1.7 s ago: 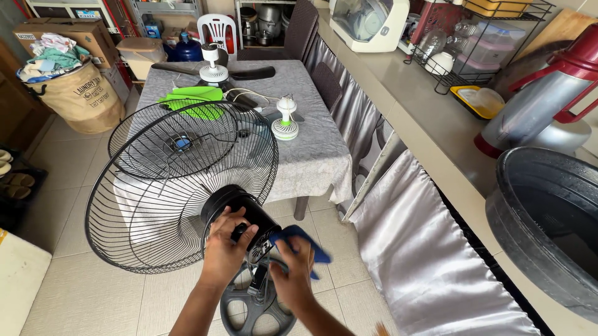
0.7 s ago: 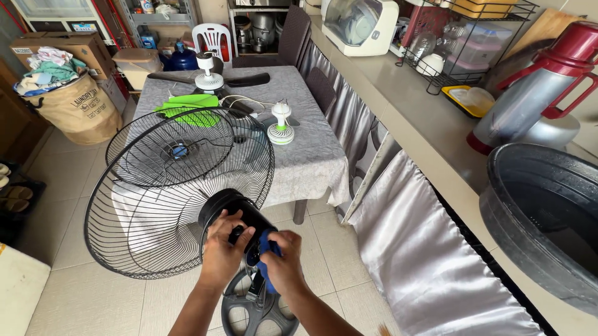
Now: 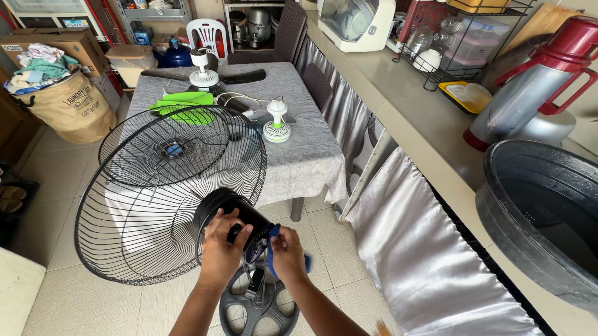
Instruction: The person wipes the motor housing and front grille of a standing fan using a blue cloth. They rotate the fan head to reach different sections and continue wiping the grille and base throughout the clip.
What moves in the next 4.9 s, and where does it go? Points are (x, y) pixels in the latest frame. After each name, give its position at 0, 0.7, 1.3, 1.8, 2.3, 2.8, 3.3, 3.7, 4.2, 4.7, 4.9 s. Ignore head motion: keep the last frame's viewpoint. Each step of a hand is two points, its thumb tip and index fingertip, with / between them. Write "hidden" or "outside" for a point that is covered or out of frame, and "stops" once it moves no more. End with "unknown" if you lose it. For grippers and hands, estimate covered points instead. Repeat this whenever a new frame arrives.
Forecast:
black standing fan: (221, 209) (222, 212) (217, 213) (206, 210) (198, 209) (196, 216) (193, 213) (193, 208) (204, 213) (206, 213) (211, 216)
blue cloth: (276, 250) (257, 283) (219, 301) (193, 228) (186, 231) (192, 283) (150, 299) (149, 266) (128, 239) (124, 218) (150, 216)
left hand: (249, 230)/(241, 226) (244, 251)/(224, 229) (204, 276)/(207, 283) (105, 202)/(115, 221) (106, 202)/(117, 226) (105, 206)/(117, 231) (103, 206)/(120, 226) (107, 200)/(118, 224) (73, 210)/(111, 219) (93, 212)/(117, 221) (98, 204)/(118, 229)
right hand: (272, 235)/(273, 233) (263, 251)/(260, 245) (202, 301)/(211, 267) (175, 230)/(199, 216) (196, 212)/(194, 206) (222, 247)/(213, 242) (196, 262)/(178, 249) (122, 271)/(151, 255) (105, 262)/(119, 246) (119, 237)/(107, 208) (128, 228)/(129, 194)

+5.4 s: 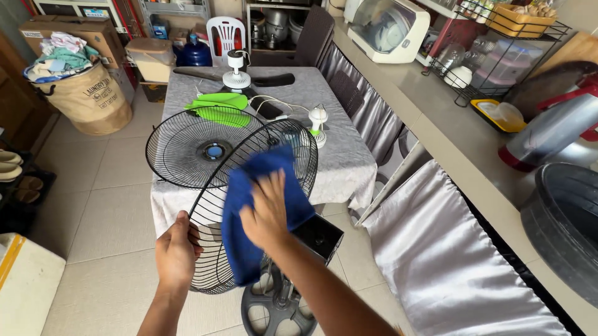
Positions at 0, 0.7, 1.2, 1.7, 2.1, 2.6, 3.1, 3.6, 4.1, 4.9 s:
black standing fan: (301, 230) (304, 223) (304, 220) (293, 235) (301, 231) (295, 242) (295, 234) (284, 222) (253, 243) (282, 246)
blue cloth: (262, 207) (299, 170) (320, 168) (358, 204) (338, 228) (317, 224) (332, 267) (331, 230) (290, 269) (368, 189)
left hand: (181, 216)/(197, 239) (235, 142)/(228, 160) (235, 159)/(226, 179) (259, 140)/(252, 146) (256, 140)/(252, 146) (238, 278)/(239, 277) (297, 287)/(293, 269) (294, 274)/(287, 261) (274, 285)/(268, 272) (296, 139)/(282, 124)
right hand: (243, 203)/(245, 178) (313, 131)/(312, 118) (324, 120)/(318, 133) (379, 156)/(370, 167) (321, 237)/(319, 215) (302, 234)/(292, 223) (357, 258)/(338, 258) (336, 229)/(332, 221) (285, 273)/(280, 265) (361, 208)/(374, 189)

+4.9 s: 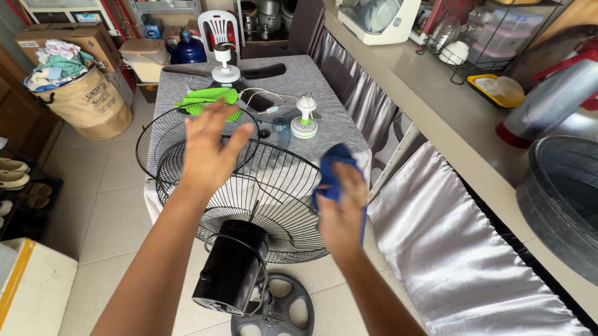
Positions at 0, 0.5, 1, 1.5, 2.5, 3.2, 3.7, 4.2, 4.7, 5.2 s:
blue cloth: (335, 175) (352, 182) (313, 192) (325, 250) (280, 285) (290, 288) (281, 287) (281, 274) (285, 253) (355, 238)
left hand: (248, 130)/(236, 115) (271, 139)/(253, 148) (268, 135)/(249, 146) (270, 132)/(250, 144) (261, 133)/(242, 147) (264, 133)/(243, 148) (264, 132)/(243, 146) stops
right hand: (327, 195)/(343, 175) (331, 214)/(342, 196) (299, 217)/(303, 200) (360, 238)/(340, 233) (278, 271)/(277, 269) (290, 275)/(287, 270) (288, 265)/(284, 265) (285, 264)/(277, 263) (297, 271)/(285, 260) (325, 267)/(323, 255)

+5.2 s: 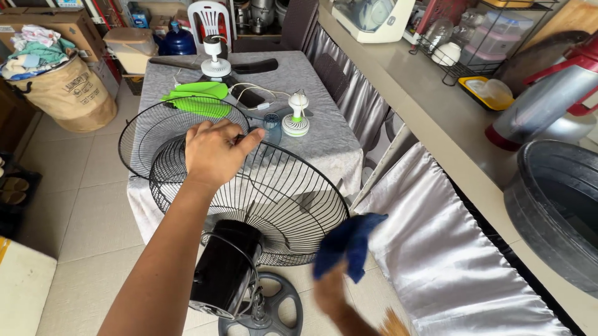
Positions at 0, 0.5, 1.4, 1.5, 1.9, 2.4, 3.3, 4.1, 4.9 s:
black standing fan: (235, 239) (234, 246) (254, 248) (235, 241) (237, 244) (239, 242) (234, 235) (246, 232) (244, 237)
blue cloth: (348, 243) (339, 172) (316, 234) (326, 259) (332, 222) (351, 296) (273, 280) (273, 282) (267, 291)
left hand: (263, 136)/(242, 145) (262, 143)/(241, 151) (264, 185)/(235, 162) (285, 260)/(261, 244) (266, 289)/(246, 284) outside/(216, 335) (238, 298)/(175, 275) (237, 298)/(187, 268) (238, 300)/(189, 267)
right hand: (317, 271)/(314, 258) (336, 193)/(332, 187) (341, 254)/(326, 249) (342, 268)/(330, 260) (367, 189)/(343, 195) (362, 278)/(345, 268) (271, 269)/(269, 262) (259, 278)/(261, 269) (254, 282)/(255, 281)

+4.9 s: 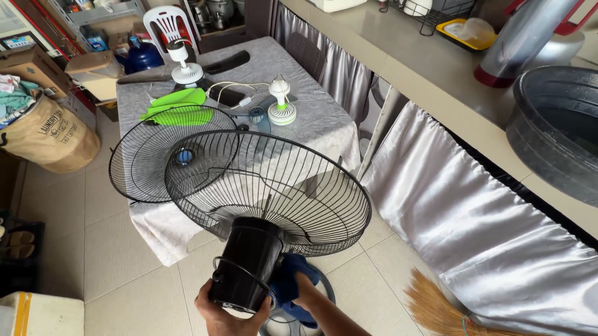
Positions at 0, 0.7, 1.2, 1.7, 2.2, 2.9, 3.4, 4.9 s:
black standing fan: (256, 237) (256, 214) (239, 211) (242, 213) (239, 211) stops
blue cloth: (292, 283) (268, 266) (258, 259) (252, 264) (271, 292) (262, 258) (259, 260) (262, 267)
left hand: (265, 300)/(208, 281) (230, 268)/(202, 216) (213, 259)/(187, 212) (216, 263)/(185, 216) (212, 263)/(184, 213) (216, 263)/(188, 214) (215, 266)/(185, 218) (215, 265)/(181, 216)
right hand: (278, 277)/(279, 276) (253, 242)/(254, 233) (232, 262)/(238, 245) (245, 279)/(247, 260) (276, 292)/(281, 259) (259, 270)/(270, 244) (259, 262)/(262, 241) (266, 264)/(266, 254)

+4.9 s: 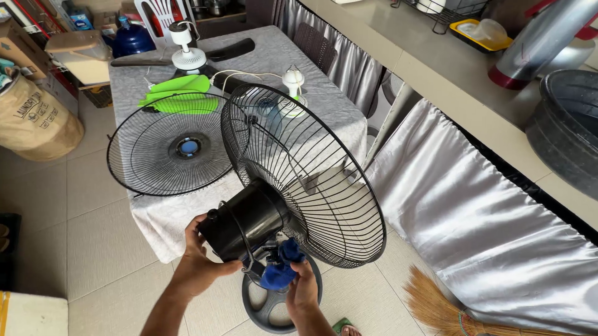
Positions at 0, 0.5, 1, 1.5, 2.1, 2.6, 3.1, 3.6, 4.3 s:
black standing fan: (263, 205) (261, 205) (266, 203) (265, 208) (266, 191) (257, 196) (254, 208) stops
blue cloth: (282, 265) (280, 255) (285, 249) (277, 276) (274, 269) (290, 236) (307, 230) (296, 243) (286, 205)
left hand: (242, 264)/(203, 212) (244, 263)/(199, 220) (252, 266)/(205, 216) (247, 265)/(204, 224) (250, 255)/(207, 209) (247, 248)/(193, 214) (247, 263)/(219, 209) (251, 257)/(221, 206) (251, 260)/(223, 209)
right hand: (288, 263)/(285, 251) (280, 258)/(276, 252) (288, 245)/(282, 246) (284, 261)/(282, 259) (275, 268)/(277, 258) (287, 254)/(287, 233) (301, 256)/(290, 244) (299, 238)/(293, 225) (285, 231)/(284, 229)

